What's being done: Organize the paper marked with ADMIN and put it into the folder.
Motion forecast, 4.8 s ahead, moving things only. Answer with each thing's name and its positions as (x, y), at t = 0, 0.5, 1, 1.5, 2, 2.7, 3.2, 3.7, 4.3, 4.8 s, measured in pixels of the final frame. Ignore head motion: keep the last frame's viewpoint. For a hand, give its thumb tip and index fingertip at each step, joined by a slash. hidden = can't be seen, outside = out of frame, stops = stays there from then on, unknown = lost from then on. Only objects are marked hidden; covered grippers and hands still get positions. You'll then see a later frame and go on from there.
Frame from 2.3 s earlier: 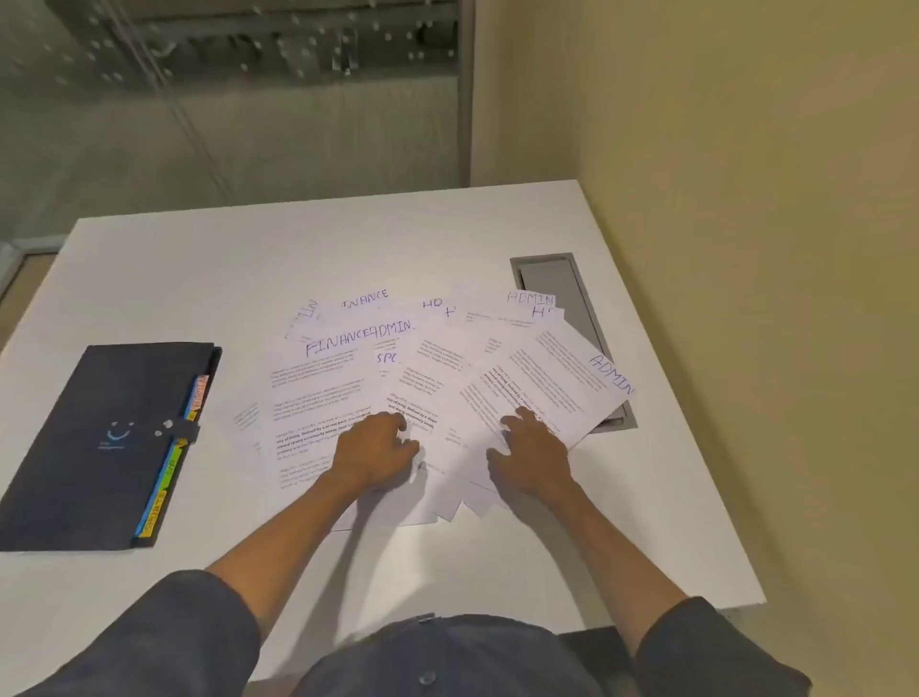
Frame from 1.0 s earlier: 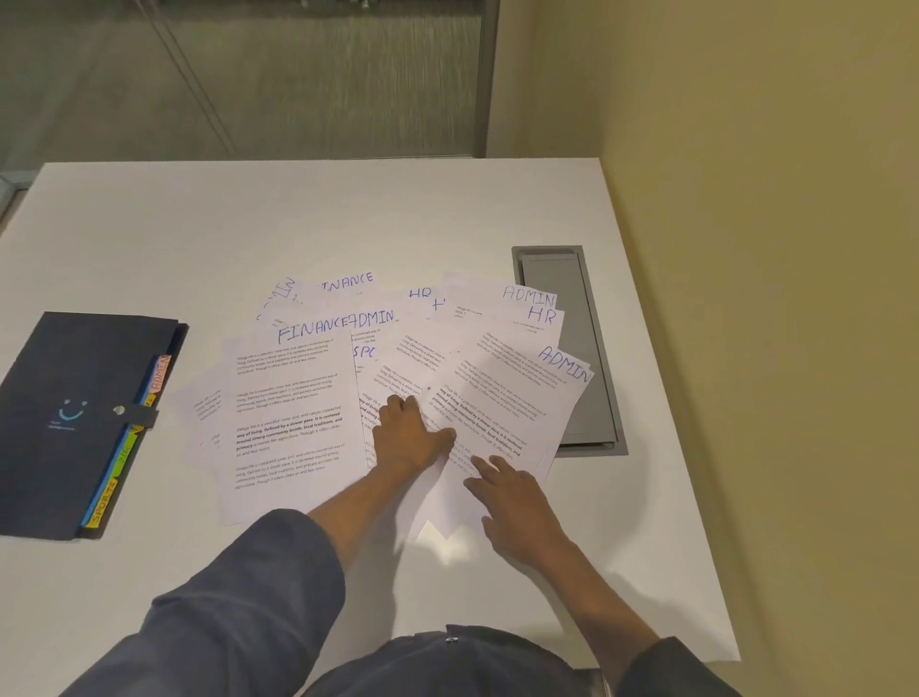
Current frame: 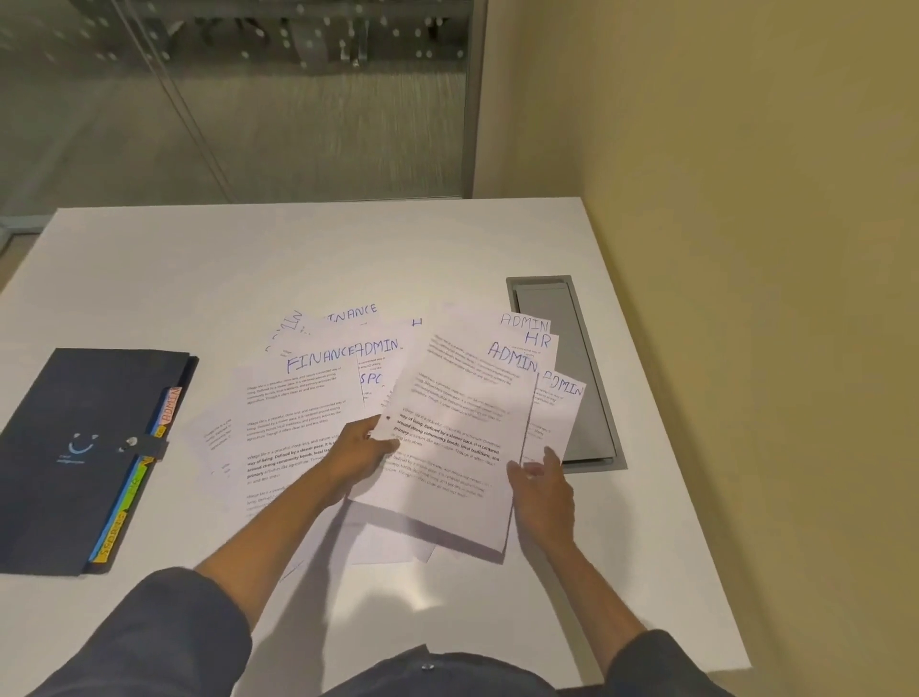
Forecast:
white sheet marked ADMIN: (449, 438) (421, 420) (397, 426) (395, 424) (369, 374) (349, 363) hidden hidden hidden hidden
white sheet marked ADMIN: (550, 424) (550, 424) (519, 452) (508, 446) (540, 394) (475, 371) (413, 383) (368, 411) (375, 417) (385, 424)
left hand: (396, 447)/(403, 429) (370, 431)/(377, 414) (344, 448)/(352, 418) (342, 441)/(350, 414) (317, 401)/(325, 372) (347, 400)/(360, 370) (349, 394)/(360, 379) (325, 421)/(327, 402) (340, 392)/(341, 381) (354, 421)/(351, 407)
right hand: (513, 464)/(531, 449) (484, 453)/(482, 446) (538, 462)/(556, 468) (548, 455)/(548, 458) (600, 389)/(602, 368) (544, 370)/(537, 369) (477, 386)/(479, 364) (423, 407)/(421, 399) (423, 383)/(430, 376) (424, 413)/(430, 399)

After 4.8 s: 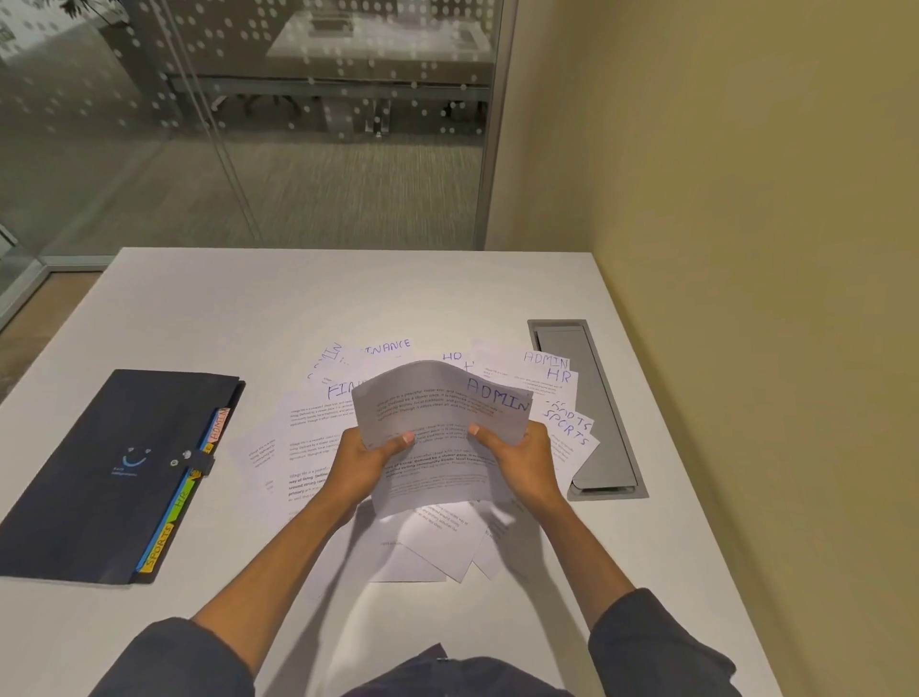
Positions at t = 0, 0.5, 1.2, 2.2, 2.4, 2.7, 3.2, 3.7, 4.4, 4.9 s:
white sheet marked ADMIN: hidden (426, 425) (435, 382) hidden hidden hidden hidden hidden hidden hidden
white sheet marked ADMIN: (441, 435) (426, 425) (435, 382) (427, 400) (426, 400) (426, 396) (415, 362) (394, 328) (392, 311) (395, 308)
white sheet marked ADMIN: (534, 361) (534, 361) (533, 356) (523, 359) (519, 358) (518, 348) (531, 304) (588, 262) (506, 330) (492, 339)
left hand: (411, 433)/(409, 421) (392, 401)/(392, 393) (401, 393)/(405, 379) (391, 406)/(394, 397) (390, 406)/(393, 396) (389, 404)/(392, 395) (375, 375)/(381, 367) (354, 344)/(362, 332) (409, 349)/(419, 344) (414, 332)/(430, 338)
right hand: (475, 427)/(480, 415) (481, 416)/(478, 405) (547, 363)/(550, 368) (550, 361)/(550, 353) (544, 359)/(546, 353) (547, 346)/(545, 345) (567, 278)/(558, 274) (618, 185)/(602, 178) (575, 196)/(573, 194) (543, 215)/(557, 197)

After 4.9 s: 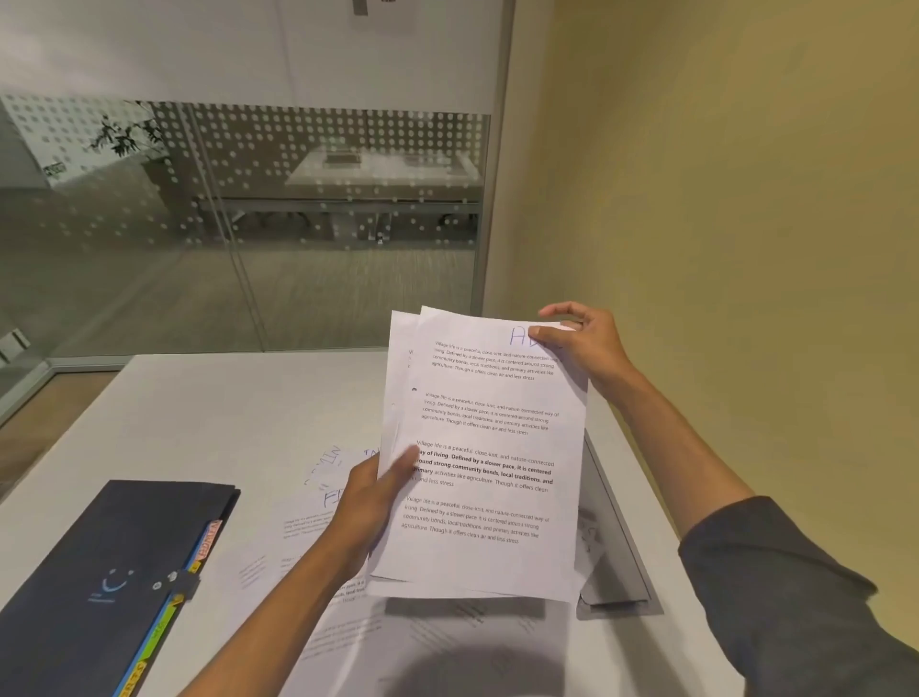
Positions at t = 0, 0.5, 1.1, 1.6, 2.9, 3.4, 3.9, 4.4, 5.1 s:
white sheet marked ADMIN: (488, 453) (462, 451) (439, 487) (441, 521) (447, 530) (470, 515) (448, 514) (448, 497) (452, 423)
left hand: (414, 448)/(429, 452) (399, 466)/(411, 458) (390, 487)/(399, 476) (398, 495)/(402, 486) (403, 525)/(412, 522) (413, 543)/(420, 519) (392, 546)/(400, 527) (388, 548)/(393, 522) (399, 460)/(401, 446)
right hand: (530, 335)/(541, 320) (511, 421)/(504, 414) (486, 491)/(486, 479) (482, 494)/(486, 484) (486, 558)/(487, 550) (508, 526)/(507, 517) (494, 535)/(493, 519) (496, 520)/(492, 515) (496, 441)/(497, 432)

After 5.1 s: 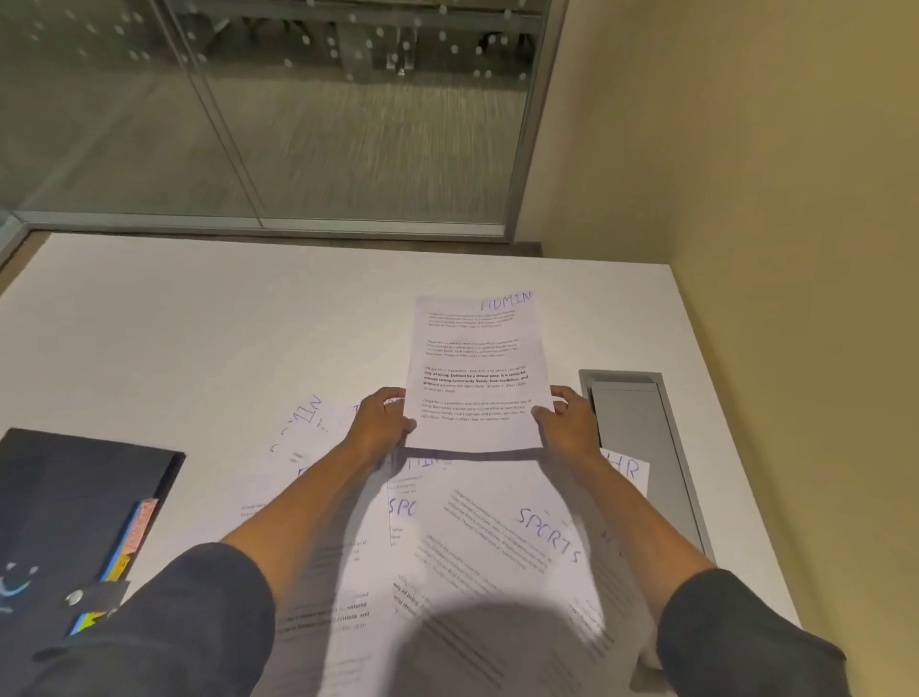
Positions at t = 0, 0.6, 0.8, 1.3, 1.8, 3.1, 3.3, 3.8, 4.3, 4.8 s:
white sheet marked ADMIN: (478, 374) (475, 343) (472, 344) (472, 344) (472, 344) hidden hidden hidden hidden hidden
white sheet marked ADMIN: (294, 427) (294, 427) (311, 407) (306, 417) (324, 425) (439, 342) (438, 383) (454, 362) (473, 342) (474, 346)
left hand: (401, 430)/(404, 407) (374, 392)/(374, 379) (313, 413)/(299, 411) (308, 440)/(287, 422) (300, 408)/(305, 406) (340, 413)/(341, 393) (357, 442)/(361, 428) (389, 396)/(392, 381) (414, 356)/(411, 346) (417, 478)/(411, 459)
right hand: (540, 414)/(542, 397) (508, 405)/(528, 374) (453, 462)/(467, 420) (357, 552)/(363, 491) (366, 567)/(374, 513) (511, 309)/(510, 297) (515, 393)/(517, 388) (513, 408)/(514, 400) (524, 370)/(540, 363) (515, 474)/(539, 453)

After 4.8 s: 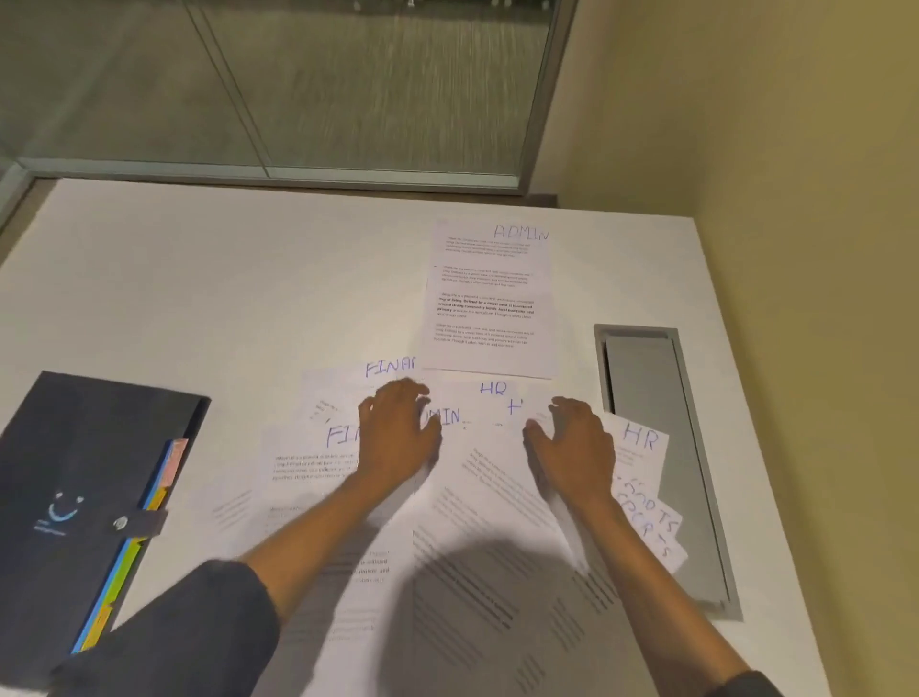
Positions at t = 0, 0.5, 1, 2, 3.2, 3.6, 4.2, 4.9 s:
white sheet marked ADMIN: (447, 420) (447, 420) (447, 420) (423, 424) (438, 424) (442, 329) (467, 366) (497, 288)
white sheet marked FINANCE: (327, 539) (326, 548) (304, 557) (309, 550) (321, 531) stops
white sheet marked SPORTS: (481, 553) (472, 564) (478, 573) (475, 559) stops
left hand: (433, 427)/(427, 410) (393, 581)/(351, 513) (403, 579)/(361, 502) (414, 581)/(367, 498) (346, 434)/(338, 395) (350, 368)/(357, 354) (387, 449)/(396, 423) (428, 338)/(433, 321)
right hand: (529, 426)/(552, 407) (470, 588)/(509, 496) (461, 501)/(486, 453) (439, 450)/(438, 413) (509, 320)/(497, 318) (558, 274)/(575, 265) (556, 404)/(560, 423) (555, 325)/(560, 317)

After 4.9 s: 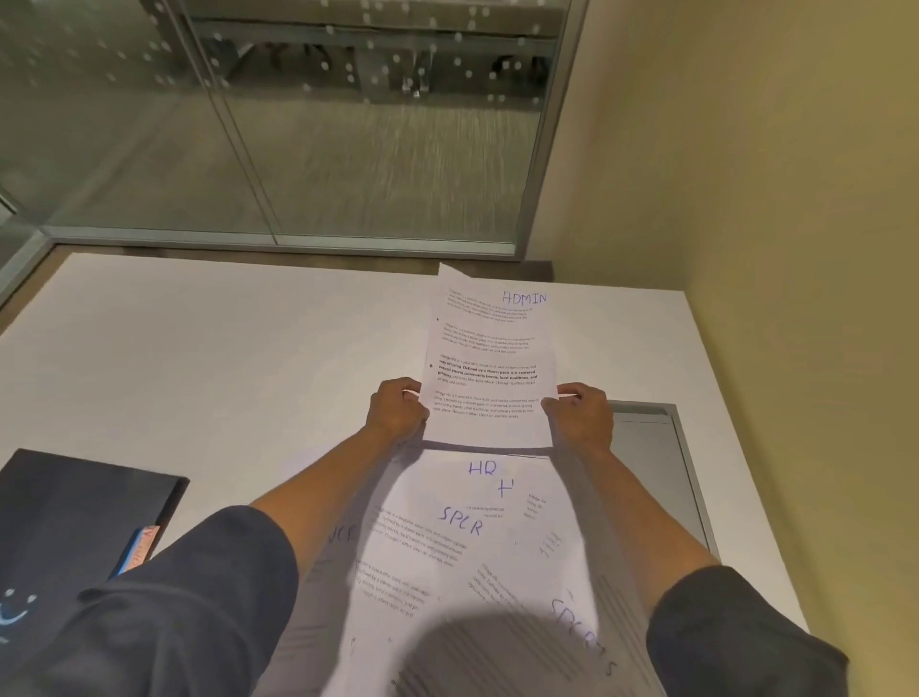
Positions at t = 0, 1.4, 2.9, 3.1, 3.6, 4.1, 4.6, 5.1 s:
white sheet marked FINANCE: (313, 618) (263, 632) (264, 656) (260, 658) (251, 658) (243, 665) (219, 675) (243, 667)
white sheet marked SPORTS: (481, 639) (454, 683) outside outside outside outside outside outside
white sheet marked SPORTS: (656, 688) (656, 688) (656, 688) (656, 688) (627, 691) (632, 686) (600, 663) (617, 672)
left hand: (420, 415)/(426, 396) (426, 603)/(414, 566) outside/(367, 630) outside/(340, 627) outside/(279, 636) outside/(236, 636) (273, 692)/(277, 625) outside/(311, 623)
right hand: (550, 402)/(555, 394) (512, 603)/(534, 559) (501, 684)/(530, 612) (480, 690)/(510, 607) outside/(505, 615) outside/(526, 609) outside/(489, 624) (494, 692)/(559, 625)

